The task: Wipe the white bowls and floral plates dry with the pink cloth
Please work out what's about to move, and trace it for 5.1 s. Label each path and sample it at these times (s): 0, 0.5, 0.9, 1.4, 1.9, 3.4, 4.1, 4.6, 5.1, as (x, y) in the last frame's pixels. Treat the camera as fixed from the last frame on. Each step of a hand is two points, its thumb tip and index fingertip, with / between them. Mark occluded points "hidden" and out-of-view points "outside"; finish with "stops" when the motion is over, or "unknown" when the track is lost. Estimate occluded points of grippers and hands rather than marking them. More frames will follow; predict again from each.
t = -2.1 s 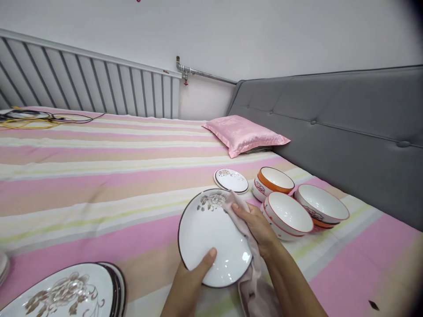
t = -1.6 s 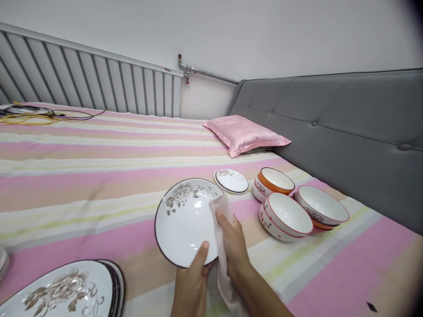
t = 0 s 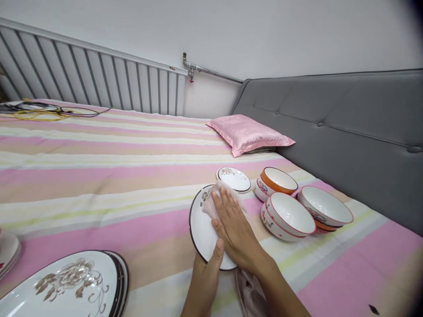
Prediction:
round white floral plate: (213, 227) (218, 227) (199, 221) (186, 219) (208, 223) (201, 215) (216, 237) (235, 273) (219, 223)
pink cloth: (228, 225) (210, 225) (221, 248) (225, 248) (242, 252) (225, 244) (252, 261) (263, 258) (250, 261)
left hand: (220, 234)/(211, 221) (211, 232)/(202, 217) (198, 228)/(197, 218) (191, 228)/(186, 217) (212, 247)/(203, 228) (192, 226)/(188, 217) (197, 228)/(198, 224) (209, 237)/(215, 241) (192, 224)/(200, 216)
right hand: (214, 219)/(213, 194) (213, 228)/(193, 218) (216, 238)/(196, 245) (217, 221)/(208, 203) (232, 203)/(233, 188) (229, 206)/(226, 205) (238, 202)/(234, 207) (236, 222)/(238, 233) (239, 198)/(234, 198)

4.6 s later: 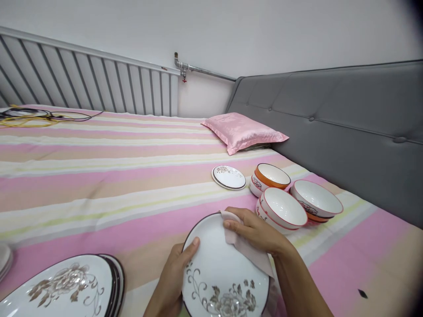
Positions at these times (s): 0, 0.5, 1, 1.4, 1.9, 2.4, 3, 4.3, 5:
round white floral plate: (225, 269) (210, 221) (189, 215) (193, 213) (203, 226) (226, 268) (221, 278) (199, 214) (214, 225)
pink cloth: (251, 253) (240, 256) (225, 255) (228, 255) (239, 254) (254, 252) (250, 256) (230, 253) (246, 257)
left hand: (200, 235)/(208, 239) (182, 223)/(192, 215) (184, 226)/(170, 215) (187, 226)/(174, 214) (187, 228)/(185, 218) (207, 243)/(210, 250) (190, 230)/(208, 236) (193, 227)/(186, 216) (202, 233)/(201, 223)
right hand: (226, 219)/(228, 229) (229, 196)/(226, 196) (211, 211)/(212, 198) (217, 204)/(217, 198) (227, 199)/(226, 202) (228, 221)/(228, 228) (219, 230)/(218, 236) (225, 200)/(222, 193) (239, 193)/(232, 193)

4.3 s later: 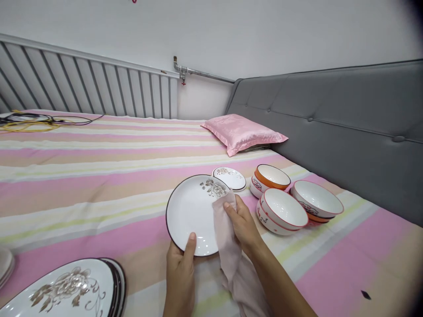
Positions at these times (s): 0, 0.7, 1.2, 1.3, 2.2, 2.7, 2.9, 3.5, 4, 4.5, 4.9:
round white floral plate: (200, 216) (215, 227) (213, 225) (211, 223) (185, 233) (181, 236) (186, 231) (208, 243) (212, 229) (194, 229) (195, 226)
pink cloth: (231, 255) (247, 259) (242, 250) (241, 253) (217, 254) (229, 252) (234, 245) (221, 265) (233, 258) (228, 245) (232, 258)
left hand: (194, 229)/(187, 219) (203, 236)/(202, 225) (200, 237)/(197, 223) (193, 240)/(193, 222) (178, 239)/(171, 226) (181, 235)/(172, 228) (188, 235)/(180, 228) (225, 247)/(225, 256) (217, 241)/(218, 237) (188, 230)/(189, 220) (168, 237)/(186, 218)
right hand: (226, 201)/(222, 195) (239, 195)/(232, 195) (243, 195)/(232, 194) (242, 196)/(230, 192) (191, 248)/(175, 235) (231, 200)/(223, 207) (249, 193)/(234, 189) (212, 220)/(202, 199) (232, 199)/(222, 196) (194, 230)/(199, 203) (174, 261)/(166, 232)

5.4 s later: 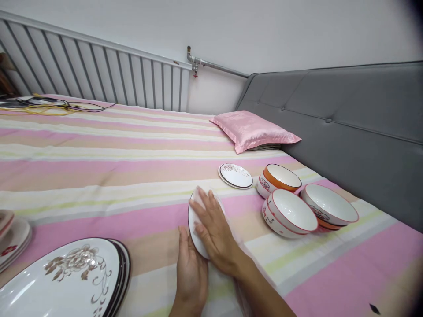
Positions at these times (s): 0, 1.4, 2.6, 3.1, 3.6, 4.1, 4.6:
round white floral plate: (205, 224) (193, 215) (210, 224) (199, 220) (207, 225) (208, 226) (210, 232)
pink cloth: (235, 251) (222, 242) (231, 245) (227, 248) (233, 254) (233, 252) (234, 257)
left hand: (185, 225)/(199, 210) (164, 225)/(180, 205) (181, 226)/(194, 212) (167, 226)/(186, 210) (181, 224)/(192, 210) (184, 225)/(194, 212) (188, 223)/(199, 212)
right hand: (197, 225)/(191, 201) (212, 214)/(214, 187) (232, 208)/(227, 193) (218, 208)/(217, 184) (224, 207)/(217, 185) (223, 207)/(223, 195) (217, 212)/(211, 213)

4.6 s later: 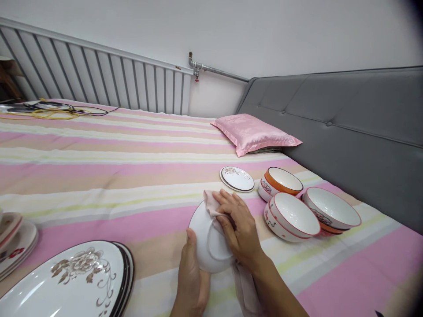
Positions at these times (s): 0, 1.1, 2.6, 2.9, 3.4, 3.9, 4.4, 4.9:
round white floral plate: (213, 235) (223, 238) (220, 214) (214, 220) (198, 234) (197, 241) (218, 251) (210, 250)
pink cloth: (238, 260) (248, 260) (246, 257) (244, 270) (243, 254) (247, 304) (228, 246) (224, 241)
left hand: (192, 226)/(202, 215) (185, 233)/(210, 220) (203, 223)/(208, 216) (191, 222)/(205, 212) (174, 234)/(186, 234) (170, 237)/(184, 222) (193, 241)/(208, 227) (188, 242)/(198, 221)
right hand: (220, 215)/(215, 216) (245, 198)/(239, 209) (234, 210)/(233, 216) (218, 226)/(226, 236) (198, 261)/(195, 271) (248, 313)/(231, 311) (224, 217)/(223, 191) (200, 232)/(201, 205)

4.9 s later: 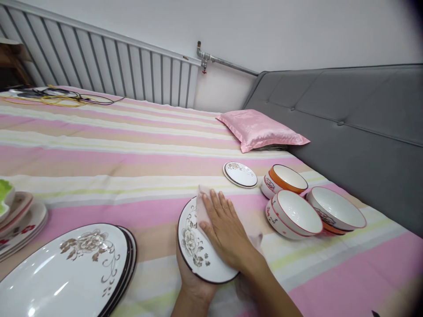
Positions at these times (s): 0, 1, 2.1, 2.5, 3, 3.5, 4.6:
round white floral plate: (210, 239) hidden (224, 248) (222, 246) (186, 230) (224, 219) (218, 198)
pink cloth: (225, 231) (230, 240) (245, 234) (257, 244) (237, 251) (256, 241) (245, 235)
right hand: (202, 221)/(204, 195) (189, 253)/(187, 220) (185, 252)/(183, 212) (225, 203)/(230, 203) (216, 214)/(215, 220) (244, 193)/(240, 190) (243, 188)/(234, 190)

